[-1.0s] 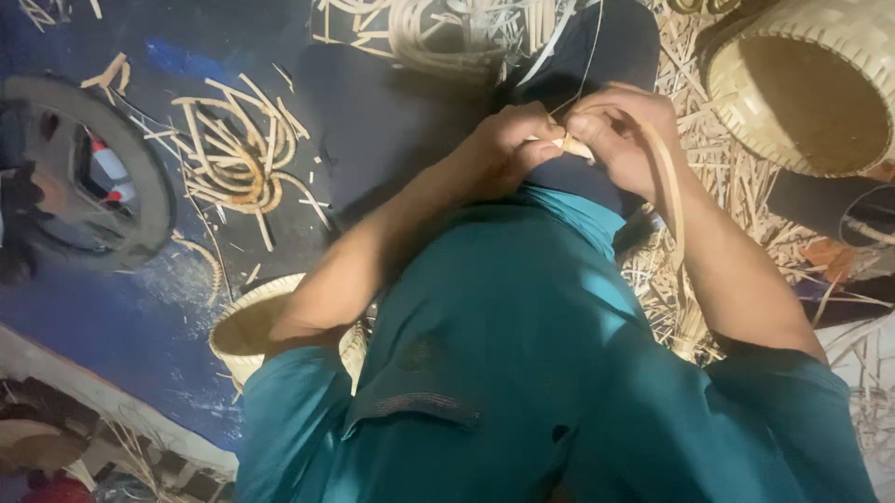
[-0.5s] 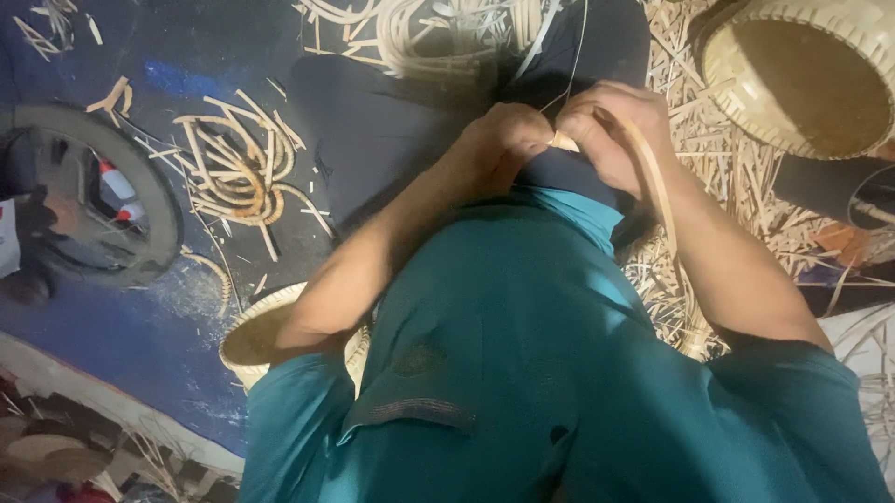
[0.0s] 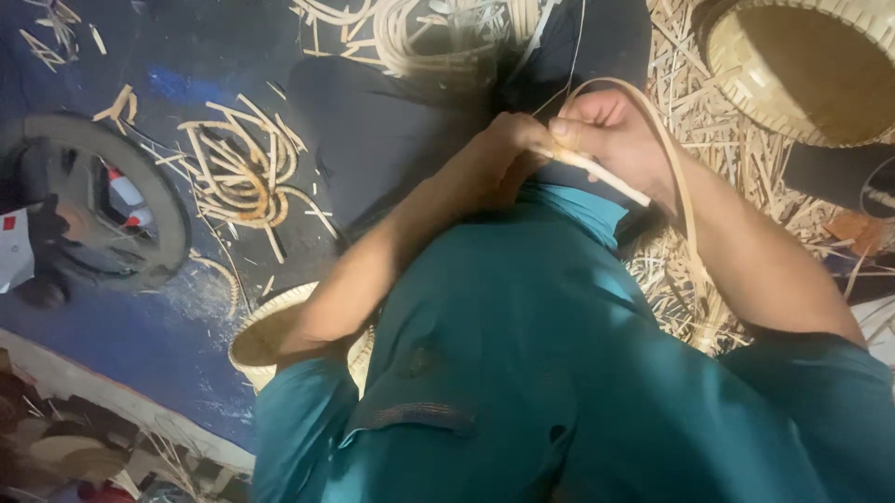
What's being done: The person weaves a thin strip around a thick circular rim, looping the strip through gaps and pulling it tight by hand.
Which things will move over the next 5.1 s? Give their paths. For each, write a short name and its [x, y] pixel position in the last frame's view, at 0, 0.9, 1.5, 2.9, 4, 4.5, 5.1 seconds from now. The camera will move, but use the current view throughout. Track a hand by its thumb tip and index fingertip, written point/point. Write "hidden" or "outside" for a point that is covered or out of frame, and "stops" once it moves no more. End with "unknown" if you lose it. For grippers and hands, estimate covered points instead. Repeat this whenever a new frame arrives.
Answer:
thick curved rattan rim piece: [576, 159] [549, 109] [550, 143] [548, 107] [571, 151] [555, 101] [550, 132]
thin flat rattan strip: [666, 140] [541, 172] [584, 161] [603, 169] [592, 134] [620, 162] [602, 192]
left hand: [544, 159]/[558, 151] [532, 118]/[544, 99] [544, 146]/[543, 140] [526, 116]/[533, 107] [539, 154]/[548, 136] [525, 114]/[531, 105] [547, 139]/[544, 135]
right hand: [554, 131]/[556, 145] [578, 148]/[584, 138] [564, 131]/[558, 129] [654, 157]/[659, 133] [552, 120]/[552, 123] [670, 150]/[664, 149] [560, 134]/[552, 134]

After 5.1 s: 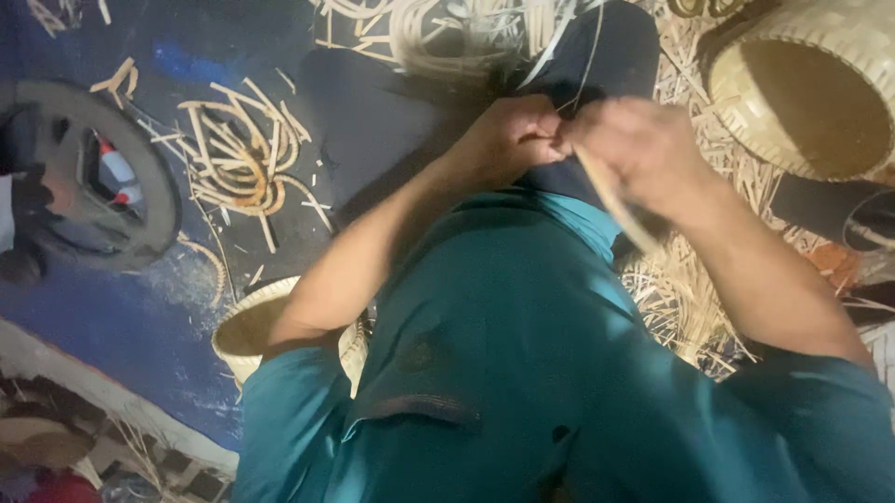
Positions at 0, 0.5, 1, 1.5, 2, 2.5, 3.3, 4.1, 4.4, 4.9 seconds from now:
thick curved rattan rim piece: [562, 137] [586, 158] [577, 117] [584, 113] [594, 148] [584, 126] [585, 107] [597, 157] [607, 157] [581, 108]
thin flat rattan strip: [610, 198] [624, 67] [608, 191] [574, 209] [630, 60] [673, 109] [575, 162] [645, 144] [678, 135] [613, 215]
left hand: [558, 145]/[555, 140] [553, 157]/[563, 139] [551, 122]/[553, 120] [558, 125]/[560, 115] [567, 150]/[568, 134] [558, 126]/[571, 115] [561, 117]/[564, 116] [578, 164]/[578, 146] [571, 151]/[579, 130] [564, 120]/[578, 105]
right hand: [572, 139]/[566, 139] [567, 122]/[563, 133] [776, 194]/[796, 172] [565, 161]/[558, 151] [580, 111]/[588, 117] [662, 92]/[623, 103] [627, 163]/[638, 162] [588, 122]/[590, 126] [589, 117]/[588, 120] [583, 148]/[587, 142]

